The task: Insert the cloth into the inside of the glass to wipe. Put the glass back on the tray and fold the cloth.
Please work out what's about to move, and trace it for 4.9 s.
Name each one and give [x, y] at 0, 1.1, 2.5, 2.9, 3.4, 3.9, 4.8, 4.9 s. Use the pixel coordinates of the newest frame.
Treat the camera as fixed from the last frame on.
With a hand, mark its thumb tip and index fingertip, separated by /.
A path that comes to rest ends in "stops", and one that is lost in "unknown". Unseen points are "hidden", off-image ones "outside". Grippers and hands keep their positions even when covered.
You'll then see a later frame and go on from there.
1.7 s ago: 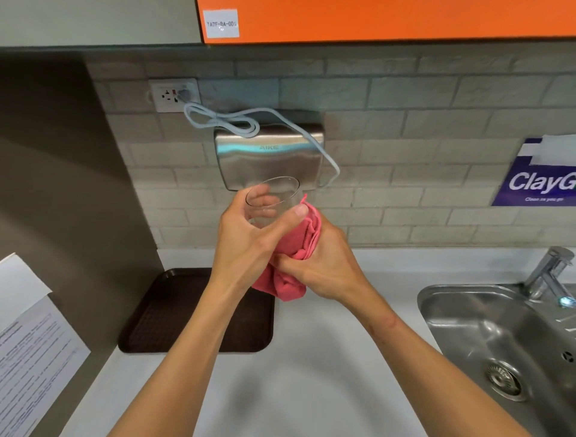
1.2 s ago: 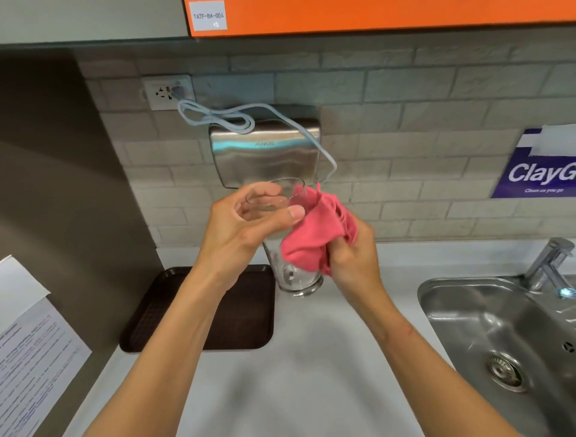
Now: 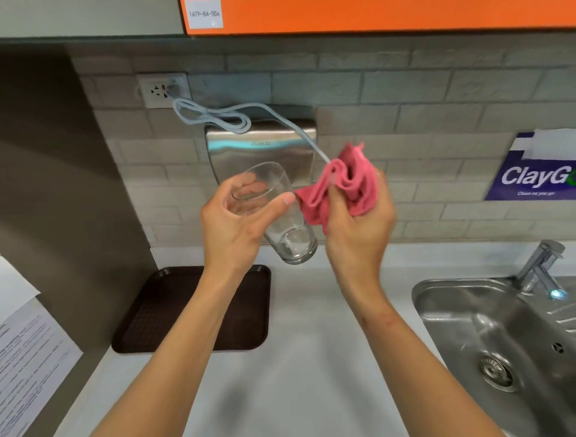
clear drinking glass: [278, 216] [274, 237] [277, 211] [296, 195] [279, 214] [283, 224] [241, 303] [243, 306]
pink cloth: [340, 187] [311, 212] [311, 247] [288, 276] [347, 218] [315, 261] [355, 271] [355, 272]
left hand: [289, 195]/[258, 175] [266, 194]/[288, 179] [278, 177]/[281, 178] [277, 173]/[275, 159] [297, 211]/[276, 179] [295, 216]/[279, 185] [255, 311]/[241, 286] [255, 313]/[242, 288]
right hand: [328, 176]/[348, 152] [308, 211]/[296, 177] [319, 206]/[296, 209] [297, 244]/[264, 239] [378, 192]/[352, 184] [322, 250]/[311, 227] [370, 256]/[348, 248] [370, 256]/[348, 250]

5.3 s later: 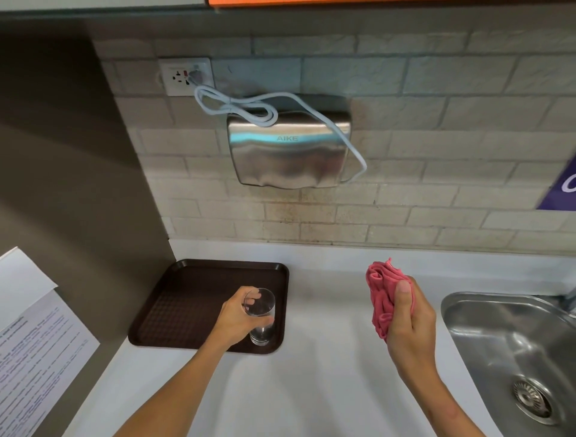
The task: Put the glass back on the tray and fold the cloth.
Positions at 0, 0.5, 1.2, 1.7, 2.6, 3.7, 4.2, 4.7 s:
pink cloth: [385, 296] [381, 296] [356, 288] [336, 290] [351, 280] [332, 378] [328, 387] [335, 353]
left hand: [272, 322]/[260, 295] [273, 325]/[255, 291] [375, 316]/[376, 275] [344, 245]/[343, 250] [320, 255]/[322, 250] [308, 328]/[308, 336] [320, 392]/[324, 393] [312, 359]/[312, 338]
right hand: [407, 280]/[379, 269] [402, 279]/[375, 268] [384, 263]/[347, 263] [385, 243]/[370, 252] [374, 255]/[377, 255] [341, 341]/[339, 340] [335, 365]/[318, 361] [351, 360]/[347, 352]

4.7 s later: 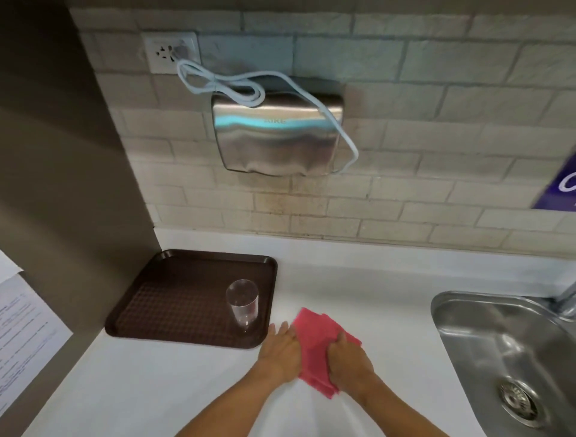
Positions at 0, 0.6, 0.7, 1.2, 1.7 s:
pink cloth: [320, 350] [308, 364] [307, 360] [305, 340] [305, 340]
left hand: [295, 355]/[297, 333] [306, 374]/[300, 337] [305, 377]/[299, 332] [302, 370]/[300, 318] [303, 363]/[300, 312]
right hand: [336, 357]/[332, 349] [313, 385]/[309, 338] [306, 393]/[309, 336] [307, 378]/[309, 321] [309, 370]/[310, 315]

